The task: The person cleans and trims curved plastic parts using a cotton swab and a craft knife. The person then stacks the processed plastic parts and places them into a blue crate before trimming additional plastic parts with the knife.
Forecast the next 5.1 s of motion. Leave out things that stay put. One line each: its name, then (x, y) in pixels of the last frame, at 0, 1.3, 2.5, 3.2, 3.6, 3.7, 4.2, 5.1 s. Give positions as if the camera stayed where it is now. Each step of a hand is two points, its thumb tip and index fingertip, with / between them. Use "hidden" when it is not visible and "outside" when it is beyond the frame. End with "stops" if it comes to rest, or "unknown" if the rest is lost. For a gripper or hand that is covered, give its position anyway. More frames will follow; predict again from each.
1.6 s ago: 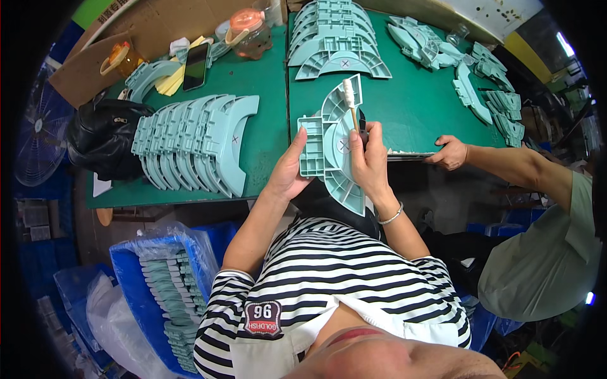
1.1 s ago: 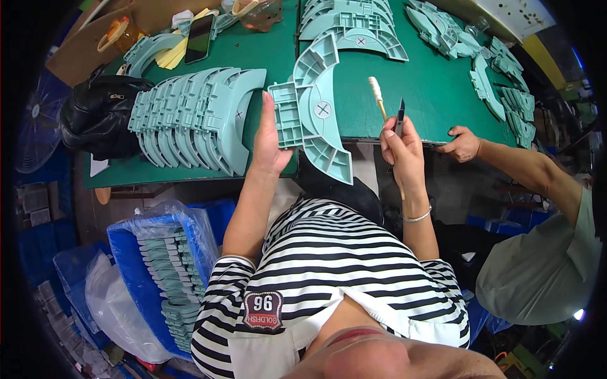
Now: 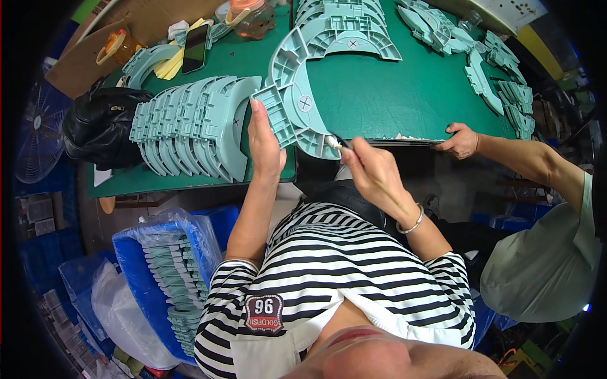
mint curved plastic part: (294, 106) (299, 127) (298, 122) (295, 120) (299, 113) (298, 114) (297, 113) (288, 106)
long cotton swab: (370, 175) (398, 157) (398, 149) (408, 130) (342, 164) (343, 163) (346, 159) (336, 163)
craft knife: (343, 145) (404, 134) (404, 130) (415, 112) (345, 151) (343, 149) (349, 150) (339, 161)
left hand: (250, 103)/(276, 90) (251, 110)/(282, 102) (250, 104)/(278, 96) (247, 103)/(275, 95) (250, 103)/(282, 95) (249, 103)/(281, 94) (246, 101)/(280, 92) (239, 103)/(263, 91)
right hand: (347, 153)/(356, 158) (393, 141)/(395, 145) (396, 140)/(392, 138) (408, 121)/(399, 118) (337, 162)/(330, 152) (337, 160)/(330, 151) (338, 158)/(331, 151) (332, 164)/(322, 153)

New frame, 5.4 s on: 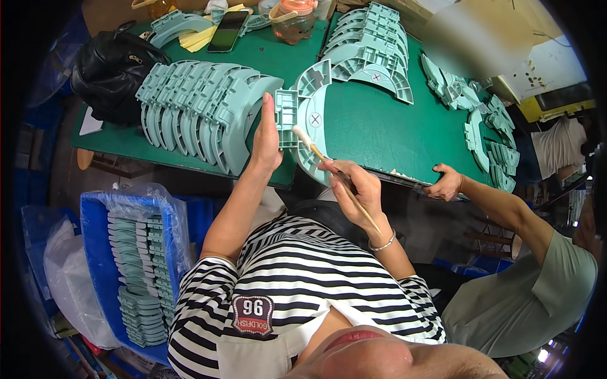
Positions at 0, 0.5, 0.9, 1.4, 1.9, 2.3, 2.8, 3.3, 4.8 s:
mint curved plastic part: (305, 119) (308, 126) (299, 136) (303, 133) (289, 122) (292, 118) (293, 133) (297, 133) (282, 141)
long cotton swab: (338, 178) (337, 175) (404, 130) (370, 176) (375, 177) (374, 181) (350, 182) (346, 182) (406, 139)
craft knife: (342, 176) (382, 143) (418, 114) (377, 162) (383, 163) (401, 173) (359, 175) (354, 174) (402, 128)
left hand: (263, 98)/(289, 96) (266, 107)/(293, 104) (274, 111)/(296, 109) (286, 119)/(297, 116) (275, 108)/(288, 107) (297, 119)/(323, 125) (306, 139)/(327, 144) (311, 142)/(331, 149) (272, 126)/(291, 125)
right hand: (334, 179)/(330, 166) (334, 170)/(332, 159) (405, 123)/(399, 109) (369, 169)/(364, 161) (376, 173)/(369, 164) (379, 183)/(372, 167) (344, 181)/(343, 167) (340, 180)/(340, 169) (402, 139)/(394, 144)

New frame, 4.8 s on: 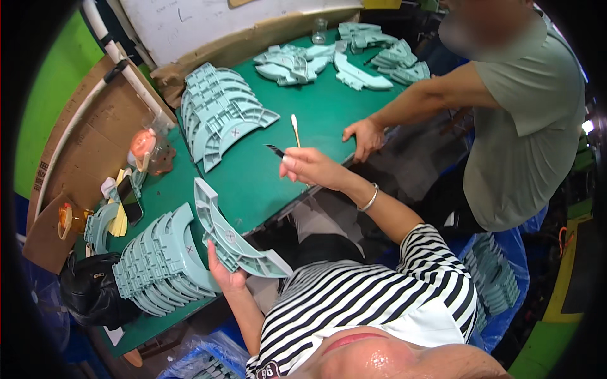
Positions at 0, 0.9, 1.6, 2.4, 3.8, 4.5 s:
mint curved plastic part: (226, 242) (261, 247) (263, 249) (266, 249) (240, 245) (238, 238)
craft knife: (280, 153) (285, 232) (273, 216) (274, 223) (287, 218) (302, 205)
left hand: (210, 240)/(221, 225) (243, 242)/(246, 233) (245, 241)/(249, 233) (249, 242)/(253, 235) (223, 242)/(222, 233) (222, 237)/(218, 229)
right hand: (286, 162)/(289, 169) (282, 232)/(296, 236) (271, 214)/(287, 220) (274, 222)/(290, 227) (289, 217)/(302, 230) (295, 209)/(295, 217)

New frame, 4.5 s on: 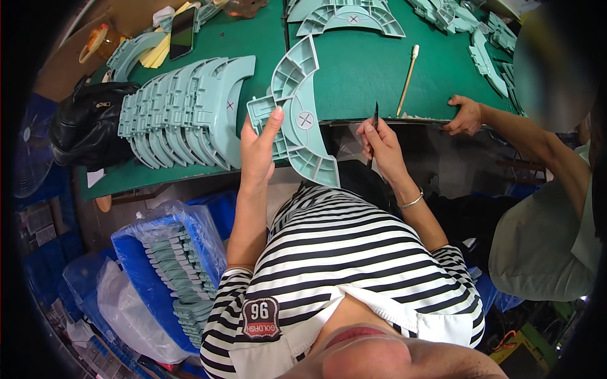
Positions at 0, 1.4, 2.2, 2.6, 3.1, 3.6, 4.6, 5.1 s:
mint curved plastic part: (294, 121) (277, 130) hidden hidden (283, 127) (288, 132) (310, 130) (310, 136)
craft knife: (375, 128) (339, 138) (344, 138) (344, 139) (327, 132) (323, 138) (352, 120) (354, 117)
left hand: (277, 111)/(275, 100) (264, 121)/(262, 112) unknown
right hand: (365, 127)/(360, 134) (338, 125)/(331, 138) (345, 128)/(337, 140) (337, 142)/(333, 153) (320, 138)/(316, 143) (312, 144)/(309, 148) (334, 124)/(334, 138) (338, 120)/(333, 130)

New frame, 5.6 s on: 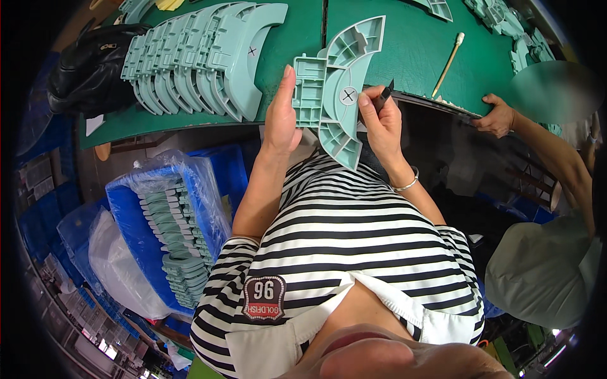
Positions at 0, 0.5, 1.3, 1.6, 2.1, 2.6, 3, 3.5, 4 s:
mint curved plastic part: (337, 95) (330, 92) (293, 75) (282, 65) (261, 40) (244, 46) (246, 45) (252, 50) (251, 63)
mint curved plastic part: (495, 3) (495, 3) (495, 3) (495, 3) (495, 3) (495, 3) (495, 3) (495, 3) outside
craft knife: (383, 98) (370, 115) (335, 89) (327, 85) (325, 91) (342, 92) (342, 86) (409, 53) (487, 18)
left hand: (286, 69)/(314, 61) (282, 68)/(308, 62) (293, 68)/(286, 51) (289, 62)/(275, 43) (267, 35)/(235, 25) (257, 30)/(236, 15) (256, 25)/(239, 9) (265, 29)/outside (378, 83)/(382, 67)
right hand: (362, 99)/(359, 103) (353, 115)/(356, 121) (327, 101)/(330, 79) (321, 103)/(324, 76) (321, 106)/(319, 90) (339, 103)/(332, 98) (342, 102)/(341, 99) (404, 62)/(397, 65) (485, 13)/(481, 24)

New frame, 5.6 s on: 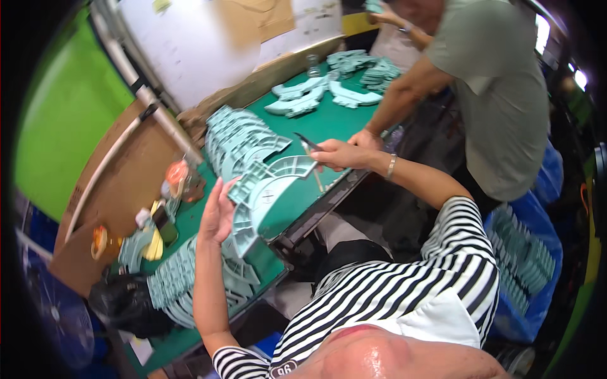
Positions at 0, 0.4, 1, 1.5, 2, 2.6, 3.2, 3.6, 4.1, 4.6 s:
mint curved plastic part: (260, 189) (243, 210) (215, 211) (213, 226) (225, 87) (226, 148) (230, 258) (241, 283) (236, 285) (215, 291)
craft knife: (311, 145) (265, 129) (275, 116) (294, 127) (256, 55) (270, 111) (287, 187) (282, 207) (290, 198) (323, 198)
left hand: (219, 179)/(244, 178) (219, 211)/(232, 203) (201, 213)/(213, 201) (204, 232)/(207, 222) (224, 74)/(226, 74) (211, 129)/(219, 133) (200, 258)/(217, 247) (209, 288)/(220, 271) (216, 300)/(221, 278) (209, 314)/(206, 293)
right hand: (312, 157)/(317, 166) (266, 139)/(270, 148) (263, 118)/(269, 125) (276, 127)/(272, 128) (250, 52)/(249, 58) (259, 112)/(258, 116) (269, 190)/(287, 197) (267, 215)/(278, 223) (271, 190)/(277, 203) (311, 187)/(290, 193)

